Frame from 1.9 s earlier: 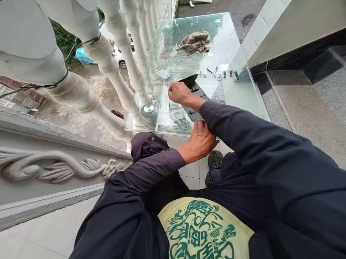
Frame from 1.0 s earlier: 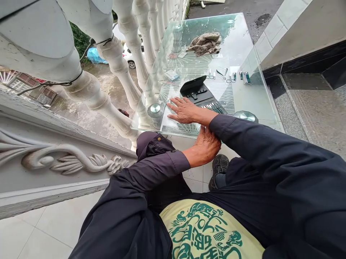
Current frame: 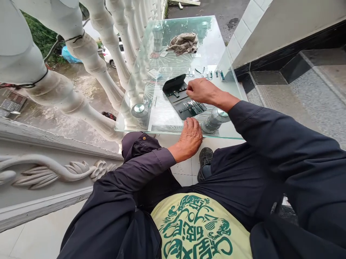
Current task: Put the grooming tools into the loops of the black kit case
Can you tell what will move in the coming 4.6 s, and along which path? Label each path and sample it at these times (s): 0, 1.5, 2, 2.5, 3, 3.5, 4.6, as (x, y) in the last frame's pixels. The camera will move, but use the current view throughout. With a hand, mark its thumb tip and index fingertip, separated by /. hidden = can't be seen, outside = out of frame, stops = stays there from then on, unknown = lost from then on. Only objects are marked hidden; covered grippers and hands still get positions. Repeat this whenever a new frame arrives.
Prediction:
short metal grooming tool: (183, 107) (180, 103) (161, 103) stops
right hand: (184, 93)/(185, 93) (182, 104)/(182, 100) (158, 99)/(161, 99) (169, 96)/(173, 97) (190, 99)/(191, 99) (187, 102)/(191, 100) (195, 108)/(198, 109)

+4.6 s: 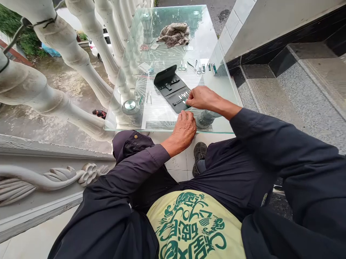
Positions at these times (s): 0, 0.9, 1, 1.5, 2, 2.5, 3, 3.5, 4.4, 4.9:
flat-tipped metal grooming tool: (183, 101) (183, 103) (183, 103) (187, 109) (167, 103) (154, 101) stops
slim steel grooming tool: hidden hidden hidden (187, 100) (187, 100) (187, 100) (187, 100) (186, 99) (192, 108) (194, 107)
left hand: (192, 128)/(192, 118) (191, 131)/(192, 116) (191, 133)/(192, 115) (191, 132)/(193, 115) (190, 133)/(192, 115) (190, 132)/(194, 115) (192, 132)/(183, 110) (186, 132)/(183, 111) stops
right hand: (187, 104)/(190, 105) (186, 108)/(189, 106) (186, 108)/(190, 106) (186, 109)/(193, 112) (166, 103)/(170, 104) (157, 103)/(159, 102) (195, 101)/(194, 102) (189, 104)/(190, 102) (199, 113)/(200, 113) (196, 111)/(196, 107)

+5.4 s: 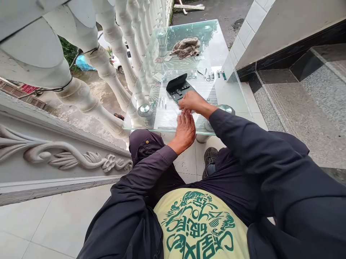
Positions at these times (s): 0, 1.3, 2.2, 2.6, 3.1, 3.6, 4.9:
slim steel grooming tool: (178, 105) (168, 102) stops
silver grooming tool: hidden (198, 100) (180, 102) (172, 103) stops
thin silver grooming tool: hidden hidden hidden hidden (200, 99) (200, 100) (202, 107)
left hand: (194, 133)/(191, 114) (204, 137)/(192, 109) (204, 135)/(193, 109) stops
right hand: (179, 107)/(181, 108) (201, 103)/(203, 100) unknown

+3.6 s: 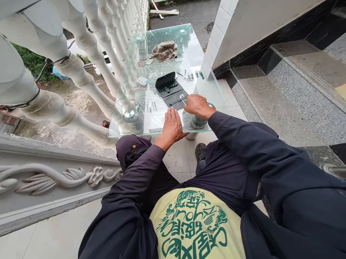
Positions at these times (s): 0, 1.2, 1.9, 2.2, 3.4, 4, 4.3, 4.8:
thin silver grooming tool: (183, 101) (185, 108) (161, 106) stops
right hand: (186, 107)/(188, 105) (182, 108)/(186, 110) (164, 108)/(166, 107) (192, 99)/(193, 98) unknown

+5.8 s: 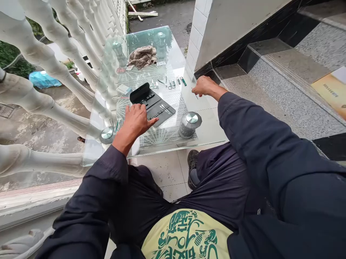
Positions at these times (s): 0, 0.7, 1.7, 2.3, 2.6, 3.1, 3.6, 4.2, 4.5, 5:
thin green-handled pick: (168, 109) (168, 109) (184, 106) (193, 95) (192, 95) stops
dark-handled grooming tool: (165, 110) (165, 110) (165, 110) (165, 110) (165, 110) (165, 110) (165, 110) (166, 109) (168, 113) (189, 97)
right hand: (193, 95)/(196, 95) (171, 103)/(173, 102) (187, 111)/(190, 108) (192, 96)/(198, 94) (195, 99)/(199, 97) (194, 96)/(199, 93) (171, 108)/(175, 107) (172, 115)/(172, 110) (175, 120)/(176, 115) (193, 106)/(195, 102)

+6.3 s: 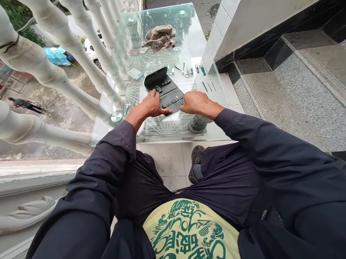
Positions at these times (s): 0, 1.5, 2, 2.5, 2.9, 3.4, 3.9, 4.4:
black kit case: (165, 91) (165, 91) (165, 91) (164, 92) (168, 95) (170, 99) stops
small green-handled grooming tool: (180, 101) (201, 90) stops
left hand: (172, 112)/(158, 93) (139, 71)/(137, 72) (128, 82)/(130, 82) (156, 107)/(152, 96) (154, 100)/(150, 90) (136, 87)/(131, 80) (131, 83)/(127, 78) (136, 81)/(135, 81)
right hand: (183, 110)/(186, 106) (204, 80)/(202, 83) (189, 100)/(182, 92) (179, 112)/(172, 101) (176, 119)/(173, 105) (176, 124)/(174, 109) (175, 125)/(174, 110) (188, 111)/(192, 111)

